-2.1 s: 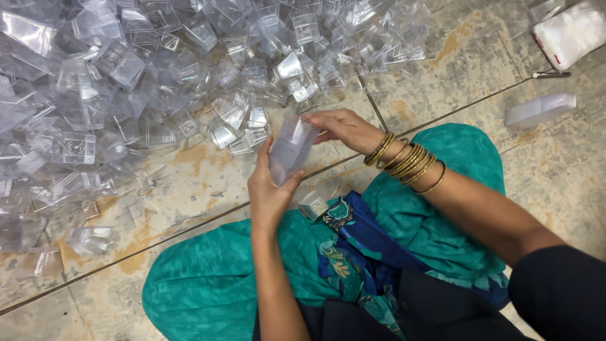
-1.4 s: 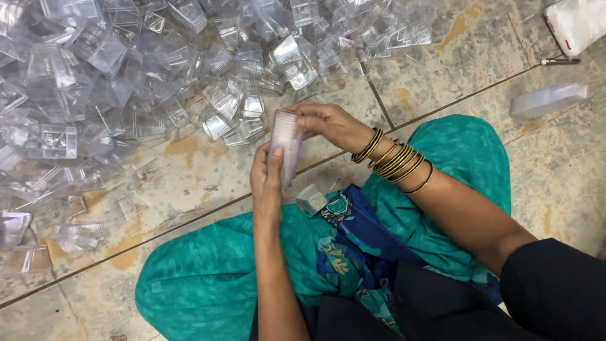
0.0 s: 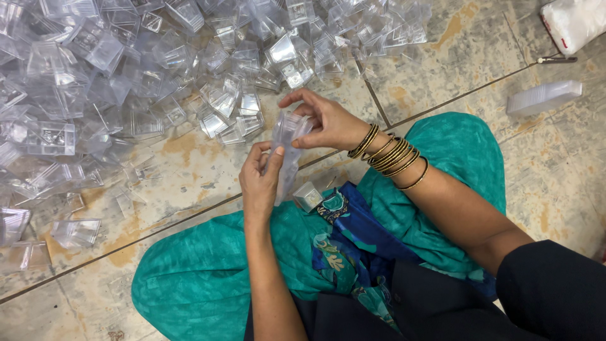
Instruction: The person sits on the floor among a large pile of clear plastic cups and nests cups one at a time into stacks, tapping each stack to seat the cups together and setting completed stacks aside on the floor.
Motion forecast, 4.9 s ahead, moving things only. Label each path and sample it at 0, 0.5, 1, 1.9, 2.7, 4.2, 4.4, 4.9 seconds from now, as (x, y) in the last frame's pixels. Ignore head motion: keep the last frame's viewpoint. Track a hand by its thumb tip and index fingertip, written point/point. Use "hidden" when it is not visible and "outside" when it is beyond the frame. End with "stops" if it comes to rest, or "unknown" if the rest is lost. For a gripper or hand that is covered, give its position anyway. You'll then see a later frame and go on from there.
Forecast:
left hand: (280, 150)/(276, 147) (277, 147)/(283, 155) (276, 146)/(282, 150) (275, 146)/(283, 155) (267, 147)/(279, 156) stops
right hand: (296, 147)/(283, 104) (298, 149)/(280, 107) (296, 152)/(279, 111) (293, 151)/(280, 114) (296, 126)/(285, 99) (304, 113)/(291, 90) stops

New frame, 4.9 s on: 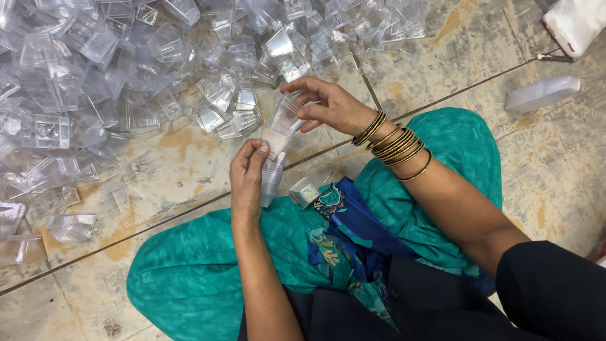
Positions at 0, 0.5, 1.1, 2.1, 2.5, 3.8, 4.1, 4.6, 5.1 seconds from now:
stack of clear plastic cups: (276, 152) (279, 158) (280, 156) (285, 173) (283, 165) (280, 157) (276, 161) (274, 157) (269, 155)
left hand: (264, 146)/(273, 148) (276, 144)/(279, 142) (272, 147)/(276, 149) (276, 141)/(272, 149) (275, 142)/(279, 143) (229, 148)/(248, 143) (230, 148)/(270, 148) (210, 158)/(250, 147) (198, 178)/(231, 155)
right hand: (300, 113)/(283, 88) (295, 135)/(277, 110) (298, 111)/(285, 94) (292, 166)/(298, 146) (297, 144)/(295, 130) (295, 150)/(277, 108) (299, 163)/(258, 122) (293, 145)/(266, 116) (294, 147)/(266, 108)

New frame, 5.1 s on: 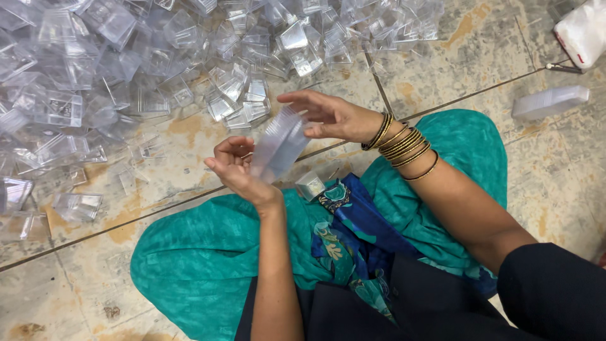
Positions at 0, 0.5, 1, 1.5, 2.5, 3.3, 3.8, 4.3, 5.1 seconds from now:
stack of clear plastic cups: (278, 145) (287, 134) (302, 133) (297, 135) (297, 134) (297, 134) (297, 136) stops
left hand: (206, 163)/(240, 144) (246, 136)/(271, 133) (314, 158)/(297, 136) (293, 159)/(294, 140) (291, 154)/(293, 137) (291, 153)/(293, 137) (289, 151)/(294, 141) stops
right hand: (305, 138)/(279, 98) (309, 121)/(285, 91) (304, 97)/(290, 95) (308, 89)/(290, 94) (307, 92)/(292, 90) (307, 93)/(291, 91) (306, 95)/(292, 96) (305, 98)/(297, 105) (303, 102)/(296, 108)

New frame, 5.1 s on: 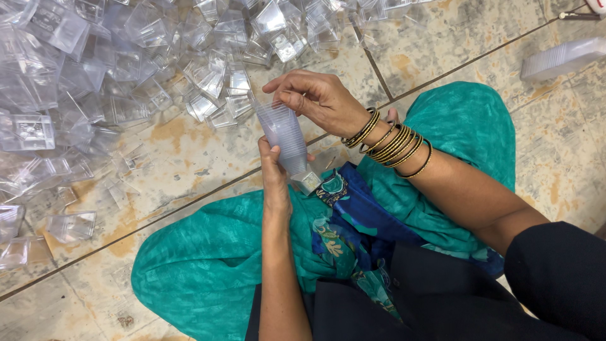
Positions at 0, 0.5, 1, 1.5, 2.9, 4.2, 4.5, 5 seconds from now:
left hand: (275, 145)/(282, 137) (275, 143)/(283, 135) (274, 142)/(284, 133) (274, 143)/(282, 131) (270, 141)/(281, 123) (267, 139)/(287, 130) (266, 139)/(288, 132) (265, 140)/(291, 134)
right hand: (282, 98)/(278, 105) (283, 99)/(278, 104) (284, 99)/(279, 104) (282, 104)/(277, 106) (280, 112)/(275, 110) (281, 116)/(275, 111) stops

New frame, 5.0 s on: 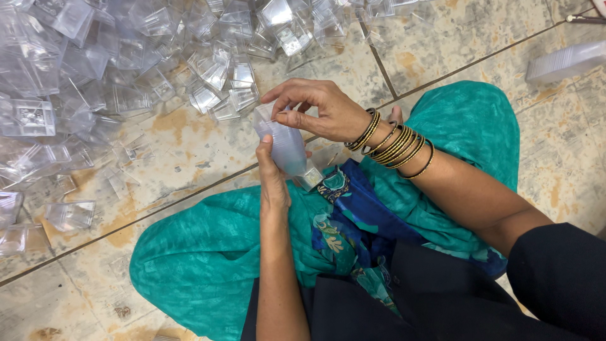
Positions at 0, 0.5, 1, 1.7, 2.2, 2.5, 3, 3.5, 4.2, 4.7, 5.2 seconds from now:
stack of clear plastic cups: (283, 140) (283, 141) (283, 141) (284, 143) (284, 143) (283, 144) (251, 132) (264, 116) (271, 123) (286, 123) (281, 131)
left hand: (265, 140)/(291, 134) (265, 139)/(287, 134) (266, 138)/(285, 131) (266, 139)/(287, 133) (266, 139)/(289, 133) (257, 139)/(285, 132) (213, 162)/(226, 117) (256, 141)/(264, 129) (260, 141)/(253, 127) (270, 142)/(252, 125) (259, 146)/(246, 137)
right hand: (281, 120)/(276, 116) (281, 123)/(277, 120) (281, 125)/(279, 121) (283, 125)/(282, 124) (283, 129)/(281, 126) (280, 133)/(276, 127) (280, 137)/(261, 108) (294, 98)/(276, 63) (303, 124)/(270, 55) (313, 128)/(286, 95) (295, 160)/(255, 118)

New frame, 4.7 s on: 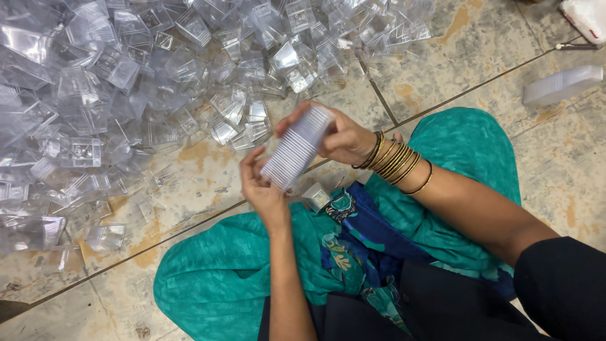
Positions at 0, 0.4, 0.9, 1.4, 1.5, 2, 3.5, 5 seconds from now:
stack of clear plastic cups: (296, 148) (293, 154) (545, 106) (557, 110) (551, 113) stops
right hand: (320, 151)/(295, 123) (305, 179)/(268, 144) (496, 125)/(517, 100) (521, 112)/(556, 103) (509, 124)/(541, 116) (391, 148)/(377, 124) (272, 176)/(245, 155) (261, 127)/(259, 128)

